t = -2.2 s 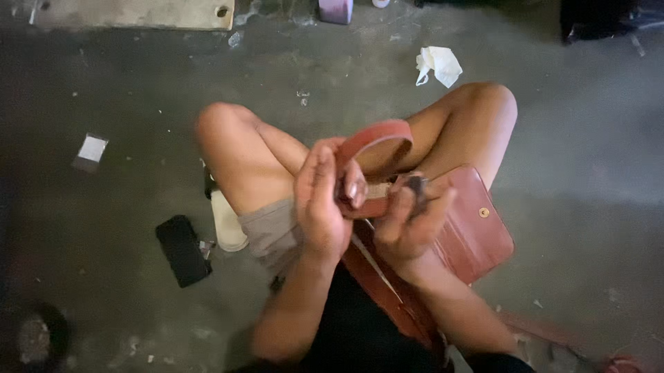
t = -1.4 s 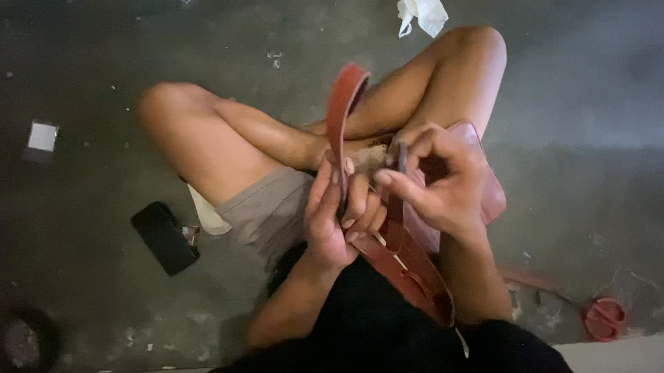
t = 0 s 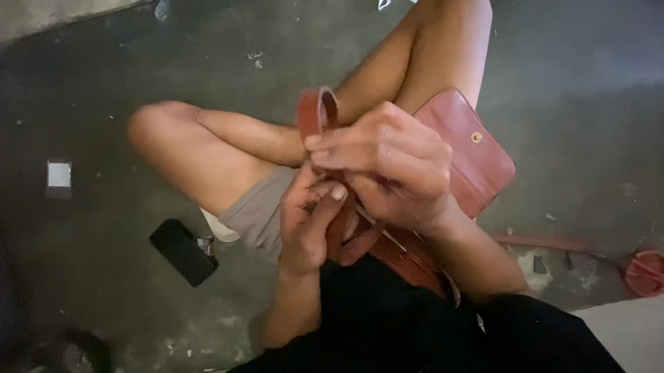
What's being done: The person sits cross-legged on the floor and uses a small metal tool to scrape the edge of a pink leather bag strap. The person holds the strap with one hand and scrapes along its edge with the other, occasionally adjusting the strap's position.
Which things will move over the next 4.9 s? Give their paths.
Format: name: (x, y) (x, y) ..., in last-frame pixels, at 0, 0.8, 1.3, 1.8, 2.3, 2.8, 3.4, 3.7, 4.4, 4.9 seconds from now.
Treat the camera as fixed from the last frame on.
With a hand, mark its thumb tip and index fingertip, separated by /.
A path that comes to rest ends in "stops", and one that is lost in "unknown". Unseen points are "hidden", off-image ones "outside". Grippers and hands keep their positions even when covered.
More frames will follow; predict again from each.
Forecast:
pink leather bag strap: (314, 140) (297, 151) (309, 151) (308, 150) (320, 157) (309, 151) (323, 153) (311, 153) (305, 152) (297, 146)
small metal scraping tool: (350, 148) (324, 162) (329, 172) (330, 150) (331, 151) (329, 158) (336, 144) (324, 150) (317, 148) (303, 187)
left hand: (343, 186)/(344, 156) (286, 170)/(310, 195) (308, 179)/(334, 190) (303, 178)/(322, 205) (323, 180)/(331, 214) (310, 185)/(323, 210) (318, 180)/(329, 211) (314, 176)/(325, 207) (301, 176)/(319, 203) (286, 175)/(322, 169)
right hand: (341, 140)/(320, 159) (345, 170)/(329, 139) (322, 192)/(328, 147) (337, 168)/(339, 145) (335, 170)/(329, 161) (340, 167)/(325, 177) (335, 168)/(333, 153) (323, 164)/(318, 164) (317, 166)/(313, 163) (297, 202)/(315, 204)

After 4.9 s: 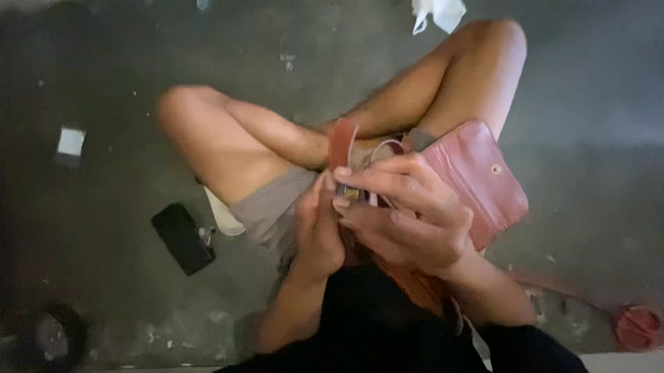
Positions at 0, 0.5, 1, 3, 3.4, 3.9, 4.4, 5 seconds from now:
pink leather bag strap: (339, 153) (330, 163) (355, 175) (372, 184) (370, 194) (367, 183) (383, 169) (386, 155)
small metal scraping tool: (351, 194) (397, 136) (375, 180) (386, 185) (381, 167) (389, 159) (398, 165) (376, 188)
left hand: (326, 180)/(358, 179) (323, 192)/(341, 217) (346, 188)/(362, 226) (357, 202)/(374, 237) (355, 199)/(380, 239) (365, 203)/(389, 198) (375, 201)/(402, 148) (374, 197)/(400, 167)
right hand: (344, 207)/(358, 212) (388, 160)/(394, 147) (379, 197)/(383, 186) (399, 152)/(392, 148) (382, 181)/(386, 169) (400, 175)/(398, 159) (391, 184)/(398, 169) (398, 190)/(392, 193)

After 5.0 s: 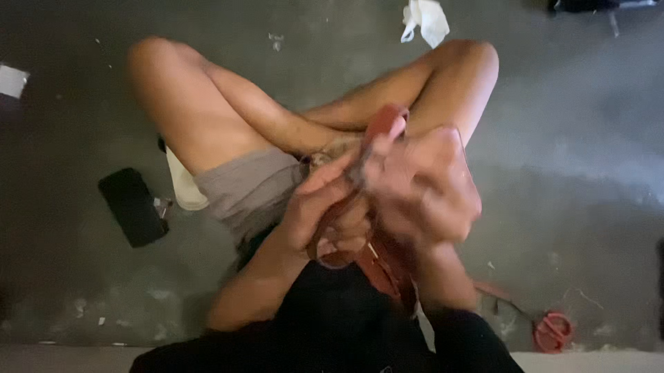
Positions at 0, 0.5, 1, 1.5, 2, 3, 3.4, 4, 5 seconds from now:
pink leather bag strap: (373, 140) (356, 141) (350, 146) (350, 134) (340, 137) (337, 143) (351, 147) (377, 158) (373, 169)
small metal scraping tool: (363, 167) (362, 165) (366, 159) (373, 147) (386, 125) (366, 187) (363, 205) (367, 202) (363, 207)
left hand: (357, 177)/(385, 153) (346, 166)/(371, 134) (340, 154)/(366, 129) (338, 151)/(371, 123) (330, 153)/(364, 109) (330, 159)/(358, 113) (345, 167)/(348, 172) (362, 165)/(355, 200) (355, 163)/(350, 202)
right hand: (384, 170)/(376, 174) (371, 141)/(388, 152) (356, 158)/(391, 171) (342, 207)/(331, 189) (402, 172)/(405, 176) (356, 199)/(365, 167) (360, 214)/(377, 185) (370, 196)/(386, 186) (391, 168)/(411, 173)

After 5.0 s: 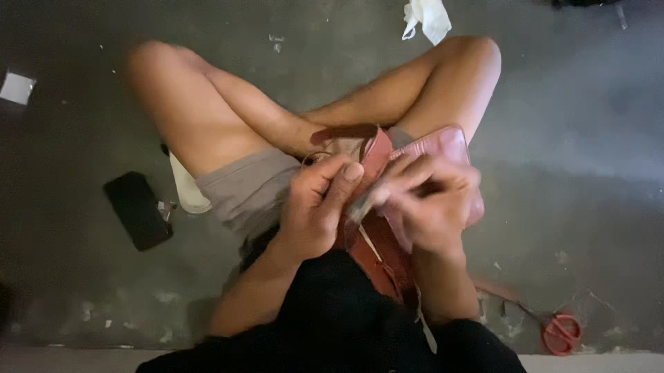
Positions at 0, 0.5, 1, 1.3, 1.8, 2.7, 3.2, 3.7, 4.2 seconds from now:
pink leather bag strap: (373, 164) (368, 147) (372, 147) (365, 154) (368, 141) (363, 141) (378, 140) (374, 146) (373, 150)
small metal scraping tool: (364, 203) (358, 180) (375, 164) (349, 196) (351, 179) (386, 150) (383, 157) (376, 167) (350, 202)
left hand: (355, 157)/(350, 198) (352, 149)/(354, 184) (352, 144)/(357, 180) (353, 144)/(362, 170) (347, 144)/(357, 166) (350, 151)/(356, 159) (362, 162)/(379, 159) (355, 162)/(372, 146) (355, 166)/(371, 148)
right hand: (392, 163)/(413, 168) (364, 167)/(387, 166) (371, 155)/(393, 154) (357, 173)/(374, 175) (352, 180)/(370, 178) (399, 135)/(408, 140) (393, 139)/(410, 144) (378, 151)/(394, 149) (380, 148)/(397, 148)

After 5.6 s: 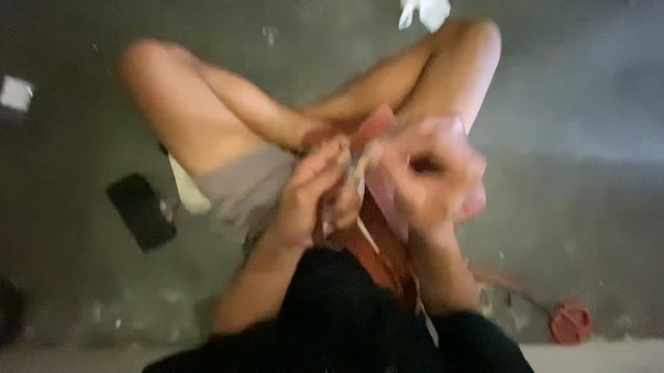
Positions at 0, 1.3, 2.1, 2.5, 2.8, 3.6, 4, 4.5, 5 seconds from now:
pink leather bag strap: (365, 137) (357, 156) (357, 163) (366, 149) (370, 147) (370, 153) (371, 155) (367, 141) (362, 161)
small metal scraping tool: (357, 169) (417, 130) (381, 141) (384, 146) (369, 170) (368, 182) (369, 184) (371, 164) (385, 143)
left hand: (347, 159)/(355, 154) (342, 161)/(347, 144) (347, 167)/(358, 169) (353, 168)/(375, 158) (355, 173)/(371, 172) (353, 176)/(367, 183) (355, 169)/(367, 177) (351, 167)/(367, 177) (352, 164)/(362, 169)
right hand: (364, 148)/(377, 150) (438, 101)/(445, 114) (394, 129)/(409, 133) (395, 131)/(407, 134) (388, 136)/(404, 141) (390, 141)/(405, 148) (389, 138)/(403, 144) (378, 143)/(396, 143) (390, 123)/(405, 127)

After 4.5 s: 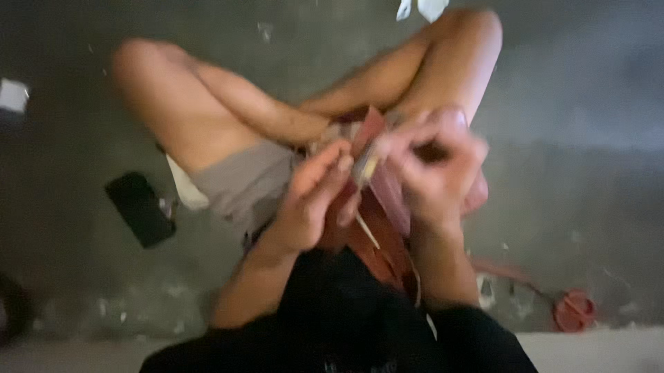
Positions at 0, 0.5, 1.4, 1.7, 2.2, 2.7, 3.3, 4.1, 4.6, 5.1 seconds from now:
pink leather bag strap: (363, 141) (359, 161) (359, 160) (361, 146) (355, 153) (356, 163) (359, 155) (364, 120) (360, 129) (352, 114)
small metal scraping tool: (367, 165) (382, 143) (372, 168) (345, 193) (367, 166) (349, 203) (342, 195) (359, 156) (331, 197) (349, 142)
left hand: (347, 168)/(364, 178) (348, 165)/(359, 170) (345, 169)/(360, 174) (342, 167)/(363, 171) (342, 162)/(353, 182) (336, 162)/(338, 192) (339, 155)/(347, 174) (351, 165)/(344, 195) (339, 142)/(337, 187) (337, 146)/(350, 173)
right hand: (374, 143)/(393, 142) (385, 123)/(402, 126) (379, 142)/(395, 140) (360, 168)/(375, 160) (368, 152)/(382, 154) (374, 146)/(383, 163) (371, 144)/(376, 161) (367, 130)/(381, 128) (332, 183)/(347, 186) (358, 159)/(375, 165)

